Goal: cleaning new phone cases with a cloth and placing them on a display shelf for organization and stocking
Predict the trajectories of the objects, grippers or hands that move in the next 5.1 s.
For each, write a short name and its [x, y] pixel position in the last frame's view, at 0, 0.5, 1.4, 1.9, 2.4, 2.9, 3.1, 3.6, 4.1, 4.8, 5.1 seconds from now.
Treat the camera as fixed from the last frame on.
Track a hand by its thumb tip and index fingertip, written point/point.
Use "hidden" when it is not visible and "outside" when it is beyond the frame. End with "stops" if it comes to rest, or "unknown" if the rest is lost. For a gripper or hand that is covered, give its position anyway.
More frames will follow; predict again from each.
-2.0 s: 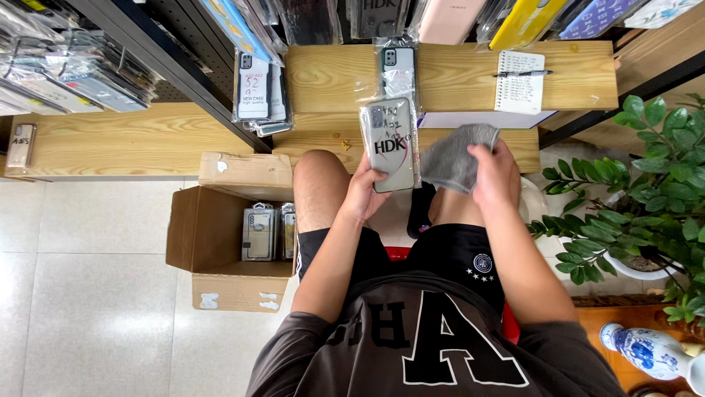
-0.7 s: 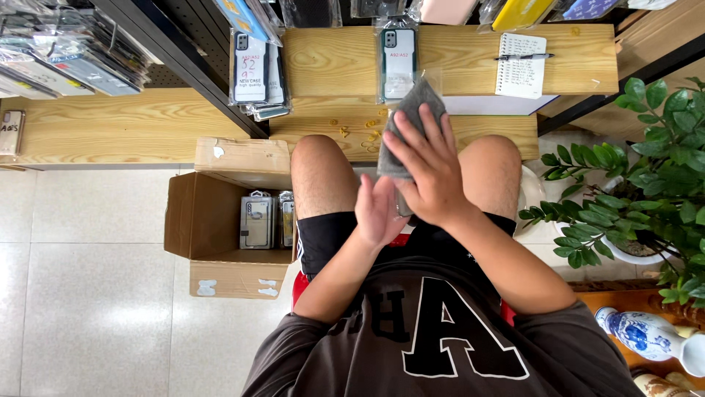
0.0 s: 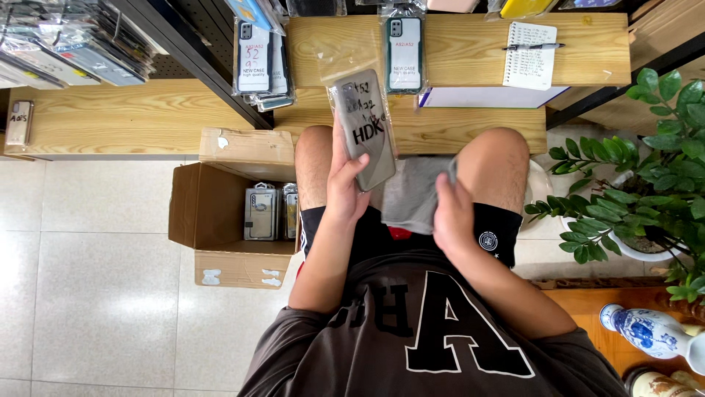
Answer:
bagged clear HDK phone case: [365, 129] [411, 163] [393, 158] [357, 145] [395, 176] [358, 158] [340, 148] [356, 142] [361, 151] [379, 179] [364, 167]
grey cleaning cloth: [416, 194] [426, 134] [401, 191] [383, 211] [444, 137] [390, 181] [389, 197] [415, 161] [423, 152] [402, 159] [413, 138]
left hand: [369, 153]/[341, 104] [379, 173]/[412, 155] [338, 167]/[370, 124] [347, 153]/[330, 110] [385, 200]/[381, 145] [355, 175]/[344, 132] [340, 167]/[325, 132] [376, 157]/[365, 147] [379, 169]/[370, 164] [393, 173]/[392, 164] [386, 168]/[379, 151]
right hand: [440, 180]/[433, 172] [408, 225]/[390, 163] [372, 243]/[361, 202] [396, 242]/[378, 215] [447, 176]/[446, 132] [383, 213]/[381, 185] [396, 204]/[391, 178] [426, 165]/[429, 136] [429, 166]/[434, 138] [394, 233]/[378, 187] [392, 189]/[382, 155]

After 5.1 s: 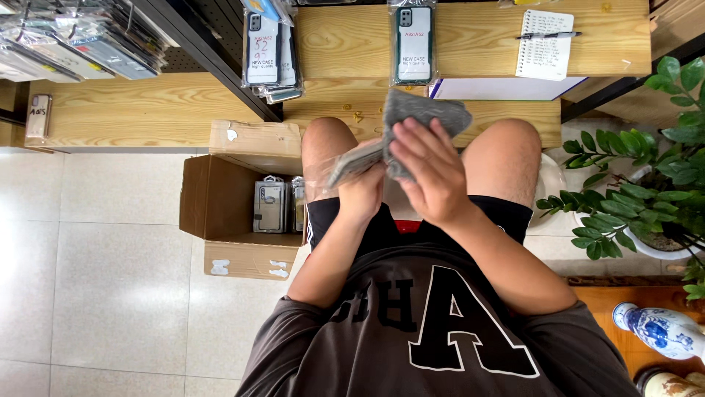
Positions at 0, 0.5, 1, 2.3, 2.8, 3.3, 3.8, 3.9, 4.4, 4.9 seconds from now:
bagged clear HDK phone case: [371, 158] [371, 134] [380, 155] [386, 176] [407, 195] [417, 210] [403, 165] [402, 160] [384, 152] [413, 176]
grey cleaning cloth: [421, 127] [450, 138] [448, 146] [440, 206] [420, 153] [440, 143] [444, 175] [448, 170] [398, 197] [422, 128]
left hand: [393, 159]/[386, 141] [377, 147]/[366, 125] [350, 141]/[386, 116] [390, 177]/[384, 115] [415, 212]/[424, 176] [414, 210]/[411, 138] [381, 152]/[404, 140] [365, 142]/[407, 134] [347, 147]/[397, 127] [390, 174]/[430, 151]
right hand: [398, 179]/[389, 144] [472, 125]/[465, 111] [472, 148]/[463, 124] [466, 187]/[441, 174] [389, 213]/[370, 180] [451, 160]/[442, 135] [471, 150]/[446, 141] [480, 153]/[457, 136] [380, 250]/[367, 223] [398, 178]/[387, 134]

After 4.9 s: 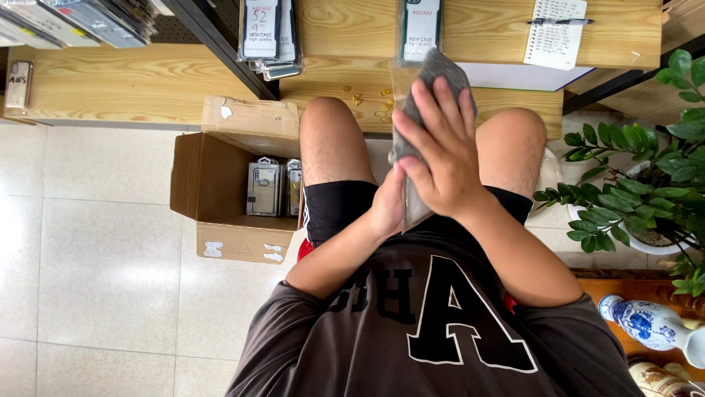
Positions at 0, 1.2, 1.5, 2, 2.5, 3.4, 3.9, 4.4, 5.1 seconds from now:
bagged clear HDK phone case: [416, 160] [390, 146] [408, 157] [374, 135] [405, 159] [410, 168] [420, 148] [427, 169] [398, 153]
grey cleaning cloth: [431, 108] [418, 174] [440, 148] [419, 170] [413, 130] [422, 141] [473, 132] [440, 141] [440, 157]
left hand: [393, 157]/[434, 134] [381, 169]/[384, 117] [398, 184]/[403, 135] [324, 132]/[367, 96] [362, 170]/[399, 125] [413, 182]/[425, 166] [414, 164]/[422, 124] [424, 182]/[442, 149] [399, 129]/[396, 111]
right hand: [403, 160]/[394, 113] [418, 182]/[419, 144] [446, 158]/[450, 115] [410, 220]/[397, 181] [396, 188]/[381, 148] [423, 157]/[406, 124] [468, 177]/[460, 134] [446, 140]/[428, 115] [472, 125]/[450, 110]

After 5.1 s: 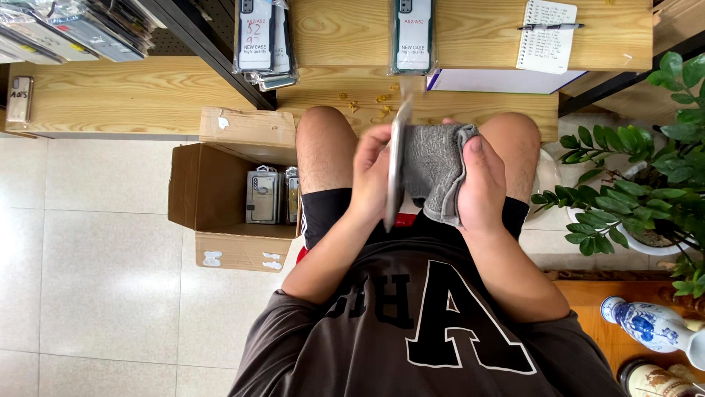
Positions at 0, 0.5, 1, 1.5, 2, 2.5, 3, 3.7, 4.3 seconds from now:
bagged clear HDK phone case: [395, 165] [407, 151] [387, 137] [363, 120] [356, 113] [410, 41] [410, 29] [417, 26] [417, 26]
grey cleaning cloth: [436, 169] [415, 126] [400, 176] [435, 194] [440, 170] [427, 176] [419, 173] [438, 162] [422, 163]
left hand: [395, 140]/[392, 123] [372, 154]/[398, 147] [359, 138]/[389, 126] [347, 117]/[373, 97] [333, 107]/[361, 100] [400, 40]/[392, 27] [398, 25]/[386, 13] [418, 109]/[419, 96] [409, 145]/[401, 129]
right hand: [467, 137]/[446, 122] [378, 182]/[389, 127] [376, 209]/[366, 185] [453, 178]/[443, 159] [448, 151]/[437, 147] [438, 158]/[429, 154] [430, 157]/[419, 153] [444, 148]/[441, 137] [455, 144]/[445, 146]

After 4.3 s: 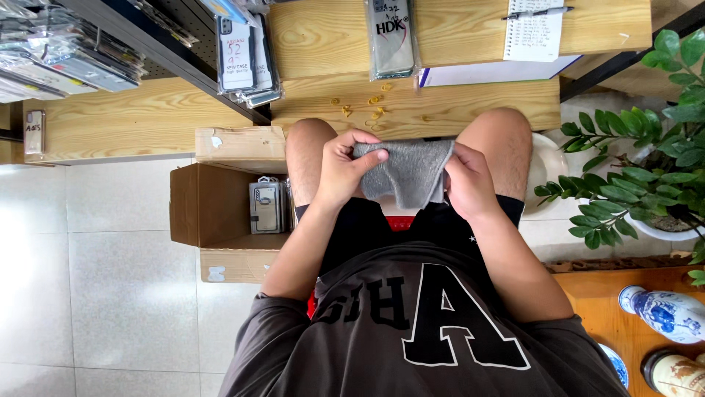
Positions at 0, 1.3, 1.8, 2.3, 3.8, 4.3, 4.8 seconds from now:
grey cleaning cloth: [404, 172] [400, 167] [398, 169] [414, 163] [418, 134] [388, 184] [418, 188]
bagged navy-edged phone case marked 52: [235, 54] [230, 50] [237, 83] [344, 83] [412, 157] [379, 133] [360, 124]
left hand: [389, 155]/[379, 140] [239, 68]/[230, 93] [247, 102]/[242, 111] [354, 144]/[325, 101] [384, 199]/[405, 145] [332, 177]/[354, 115] [362, 147]/[334, 107]
right hand: [437, 149]/[427, 152] [395, 160]/[398, 160] [391, 162]/[394, 162] [411, 152]/[412, 158] [381, 186]/[384, 135] [372, 213]/[363, 187] [445, 181]/[443, 164]

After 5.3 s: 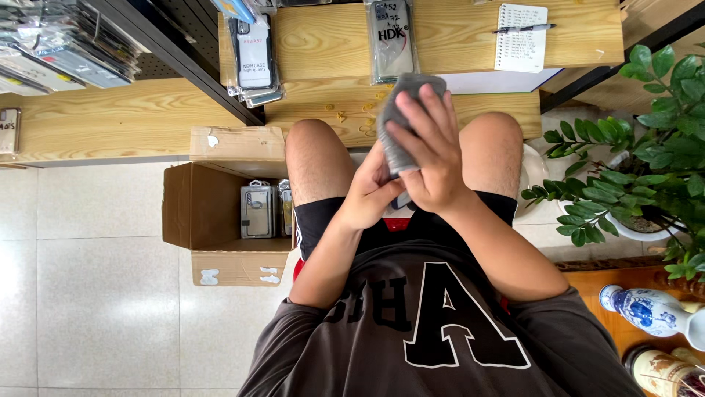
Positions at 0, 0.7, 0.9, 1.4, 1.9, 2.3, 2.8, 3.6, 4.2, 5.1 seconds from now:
grey cleaning cloth: [409, 119] [414, 168] [417, 184] [410, 116] [395, 180] [424, 177] [428, 163] [423, 178] [468, 146] [414, 149]
bagged navy-edged phone case marked 52: [400, 154] [379, 138] [370, 128] [397, 156] [386, 138] [342, 125] [377, 124] [388, 126] [397, 155] [407, 180]
left hand: [406, 181]/[399, 131] [374, 160]/[352, 111] [365, 150]/[337, 105] [374, 165]/[391, 137] [370, 156]/[365, 111] [336, 145]/[325, 110] [381, 142]/[373, 127] [395, 140]/[383, 128] [395, 160]/[386, 113] [408, 187]/[422, 156]
right hand: [398, 154]/[387, 123] [414, 179]/[414, 154] [424, 183]/[423, 161] [381, 167]/[370, 133] [384, 217]/[366, 195] [440, 185]/[433, 187] [438, 149]/[426, 141] [428, 153]/[421, 153] [479, 155]/[486, 137] [417, 165]/[402, 139]

